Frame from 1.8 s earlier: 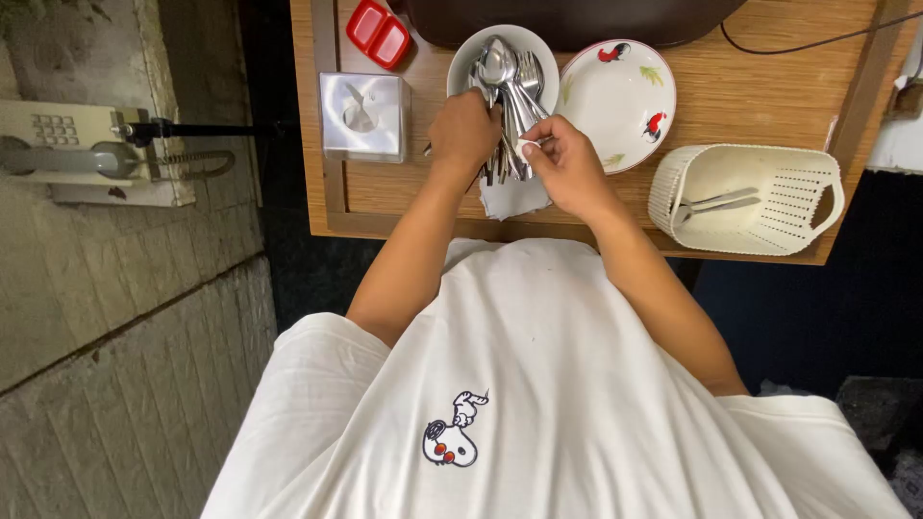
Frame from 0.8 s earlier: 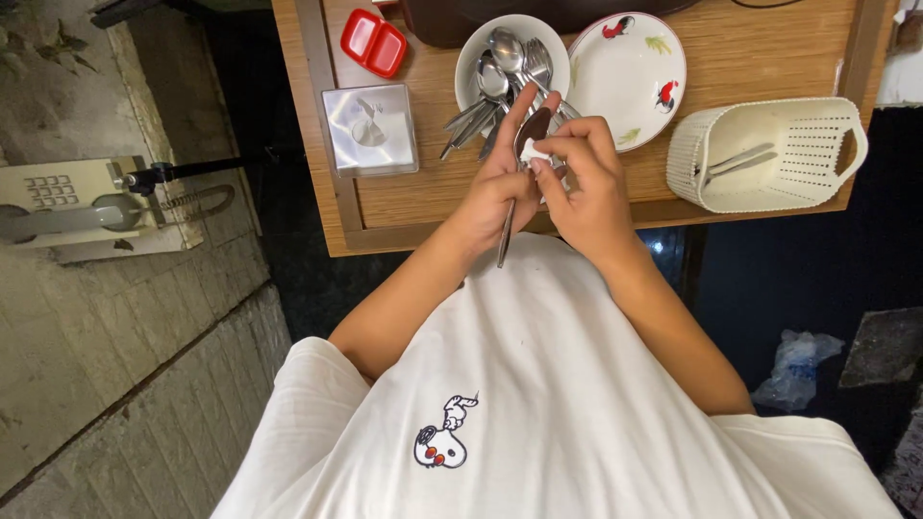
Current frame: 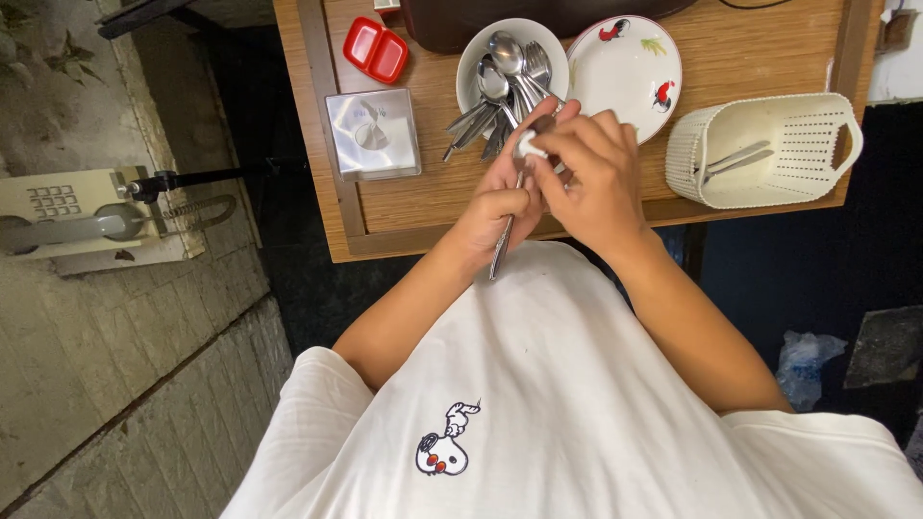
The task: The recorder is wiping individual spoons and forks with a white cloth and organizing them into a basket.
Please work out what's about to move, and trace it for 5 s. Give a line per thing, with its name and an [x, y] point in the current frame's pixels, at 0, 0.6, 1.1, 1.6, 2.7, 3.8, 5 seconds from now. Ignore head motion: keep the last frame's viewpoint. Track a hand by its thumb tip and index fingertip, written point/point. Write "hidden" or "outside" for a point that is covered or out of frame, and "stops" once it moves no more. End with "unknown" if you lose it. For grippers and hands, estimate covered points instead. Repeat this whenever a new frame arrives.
small white wiping tissue: [529, 146] [532, 158] [572, 145] [564, 137] [540, 161] [656, 166] [772, 220]
metal spoon: [516, 190] [523, 188] [535, 182] [529, 179] [528, 194] [649, 148] [663, 114]
left hand: [531, 207]/[552, 99] [537, 207]/[558, 99] [540, 145]/[549, 136] [535, 166]/[561, 138] [530, 211]/[556, 124] [618, 101]/[661, 66] [649, 79]/[643, 40]
right hand: [534, 162]/[539, 147] [533, 170]/[532, 155] [576, 150]/[581, 135] [566, 141]/[572, 127] [539, 166]/[547, 156] [652, 176]/[662, 163] [776, 226]/[772, 216]

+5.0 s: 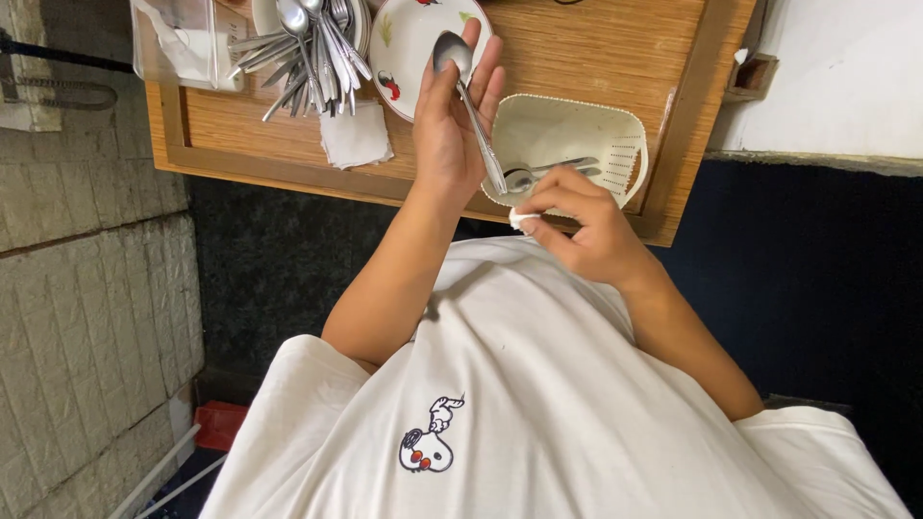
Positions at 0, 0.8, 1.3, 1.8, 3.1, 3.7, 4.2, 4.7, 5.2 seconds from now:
small white wiping tissue: [522, 218] [523, 188] [504, 151] [504, 138] [519, 164] [519, 172] [578, 211] [544, 169] [549, 167]
metal spoon: [469, 104] [490, 137] [487, 146] [507, 149] [506, 176] [517, 177] [527, 129] [557, 158] [539, 171]
left hand: [444, 63]/[453, 27] [476, 79]/[501, 50] [470, 75]/[499, 68] [479, 82]/[504, 80] [492, 115]/[516, 109] [487, 105]/[509, 102] [460, 77]/[474, 66] [539, 141]/[545, 110] [514, 149]/[516, 140]
right hand: [525, 224]/[522, 214] [526, 186]/[521, 180] [504, 159]/[506, 144] [503, 147]/[509, 130] [532, 156]/[515, 161] [518, 170]/[513, 179] [571, 212]/[571, 217] [543, 165]/[545, 172] [547, 184]/[554, 170]

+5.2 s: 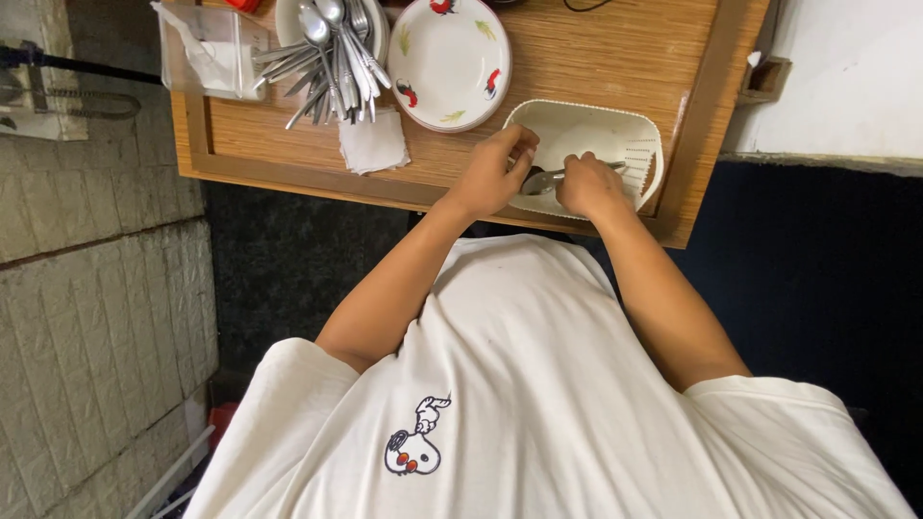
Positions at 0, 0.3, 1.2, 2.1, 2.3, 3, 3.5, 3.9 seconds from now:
small white wiping tissue: [566, 169] [569, 167] [382, 81] [309, 104] [310, 98] [305, 92] [303, 92] [297, 104]
metal spoon: [560, 174] [540, 174] [439, 120] stops
metal spoon: hidden hidden [345, 80] [300, 151] [284, 152] [270, 143] [265, 144] [261, 145]
left hand: [532, 152]/[534, 142] [413, 94]/[413, 90] [349, 74]/[344, 85] [312, 132]/[341, 41] [298, 137]/[332, 39] [285, 127]/[315, 30] [286, 127]/[315, 20] [281, 125]/[316, 19]
right hand: [564, 186]/[571, 172] [561, 168]/[571, 163] [375, 81]/[382, 82] [311, 120]/[312, 94] [308, 108]/[300, 79] [309, 101]/[314, 86] [302, 121]/[309, 73] [304, 121]/[306, 76]

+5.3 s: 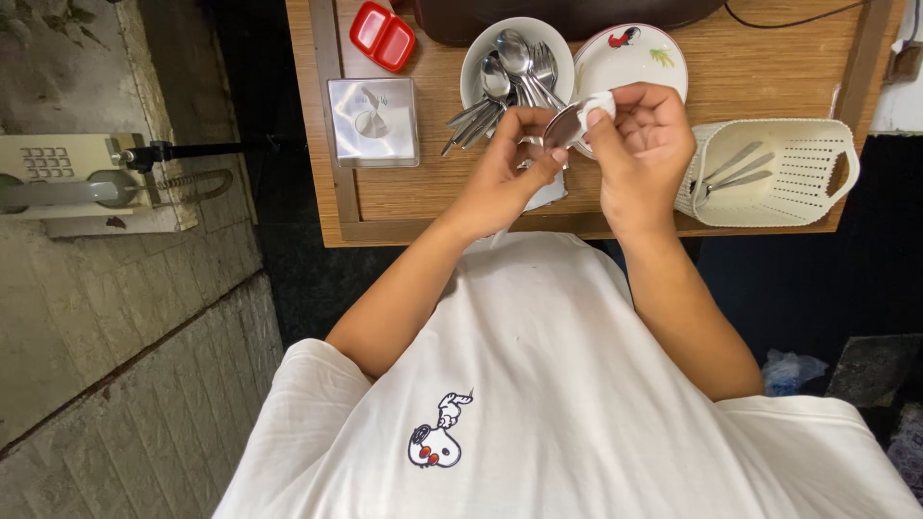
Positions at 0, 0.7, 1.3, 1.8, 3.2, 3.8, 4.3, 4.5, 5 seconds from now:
small white wiping tissue: [596, 110] [602, 108] [591, 111] [572, 113] [572, 130] [605, 92] [564, 139] [559, 143] [551, 154]
metal spoon: [531, 164] [551, 147] [527, 148] [528, 173] [535, 180] [547, 174] [547, 146] stops
left hand: [561, 157]/[555, 122] [573, 141]/[561, 163] [542, 139]/[559, 145] [532, 167]/[571, 140] [539, 192]/[572, 136] [554, 174]/[574, 170] [536, 129]/[531, 123] [531, 129]/[531, 134] [537, 138]/[530, 148]
right hand: [599, 111]/[619, 94] [605, 107]/[625, 102] [587, 121]/[611, 106] [574, 122]/[578, 109] [572, 135]/[575, 116] [602, 93]/[606, 81] [573, 138]/[579, 123] [569, 142]/[573, 129] [558, 154]/[565, 138]

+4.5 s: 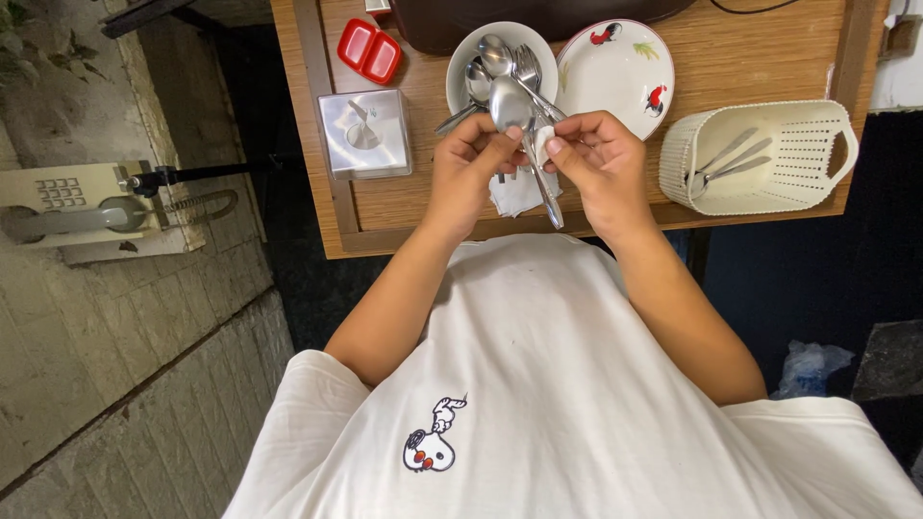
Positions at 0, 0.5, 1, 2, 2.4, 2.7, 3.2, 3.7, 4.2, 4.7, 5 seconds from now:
small white wiping tissue: [544, 143] [537, 154] [529, 166] [591, 192] [837, 148] [883, 119] [835, 117] [763, 121] [555, 144] [537, 123] [546, 126]
metal spoon: [529, 151] [531, 151] [533, 167] [539, 117] [716, 91] [797, 130] [718, 148] hidden hidden hidden hidden
left hand: [515, 132]/[516, 136] [521, 140]/[516, 150] [520, 126]/[526, 137] [484, 50]/[496, 73] [688, 60]/[674, 61] [770, 136]/[760, 131] [684, 167]/[699, 147] [731, 170]/[730, 157] [500, 124]/[487, 129] [492, 107]/[479, 112] [490, 84]/[481, 98]
right hand: [553, 141]/[557, 128] [544, 154]/[550, 138] [526, 167]/[546, 138] [585, 200]/[597, 178] [858, 145]/[840, 125] [902, 116]/[878, 91] [851, 112]/[829, 92] [779, 116]/[763, 107] [554, 139]/[547, 129] [539, 117]/[546, 108] [547, 121]/[554, 112]

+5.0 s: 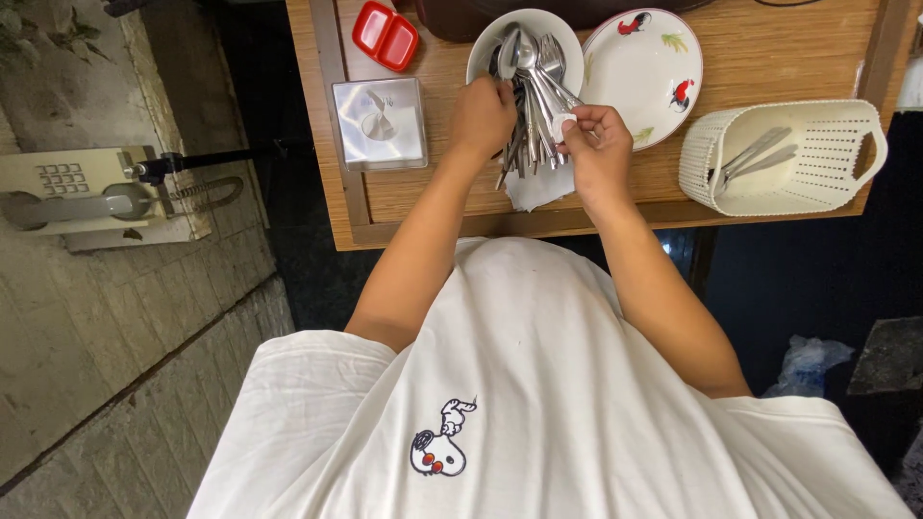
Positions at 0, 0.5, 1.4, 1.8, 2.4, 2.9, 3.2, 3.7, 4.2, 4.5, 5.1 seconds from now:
small white wiping tissue: [564, 127] [581, 107] [568, 132] [561, 141] [555, 137] [571, 129] [563, 133] [544, 120] [577, 117] [578, 111] [599, 109]
metal spoon: [509, 101] [529, 151] [517, 160] [514, 160] [503, 161] [530, 167] [524, 161] [536, 173] [548, 181] [550, 176] [563, 183]
left hand: [507, 81]/[496, 94] [534, 140]/[527, 114] [554, 140]/[524, 110] [553, 147]/[527, 114] [538, 142]/[515, 114] [536, 140]/[527, 128] [532, 137]/[515, 113] [549, 171]/[550, 100] [552, 201]/[569, 104] [548, 198]/[569, 99] [562, 202]/[593, 102]
right hand: [566, 121]/[573, 112] [584, 110]/[601, 90] [576, 130]/[584, 107] [573, 146]/[582, 128] [564, 140]/[574, 123] [574, 131]/[585, 123] [584, 129]/[582, 101] [553, 147]/[548, 115] [583, 152]/[574, 108] [576, 156]/[575, 106] [595, 155]/[600, 93]

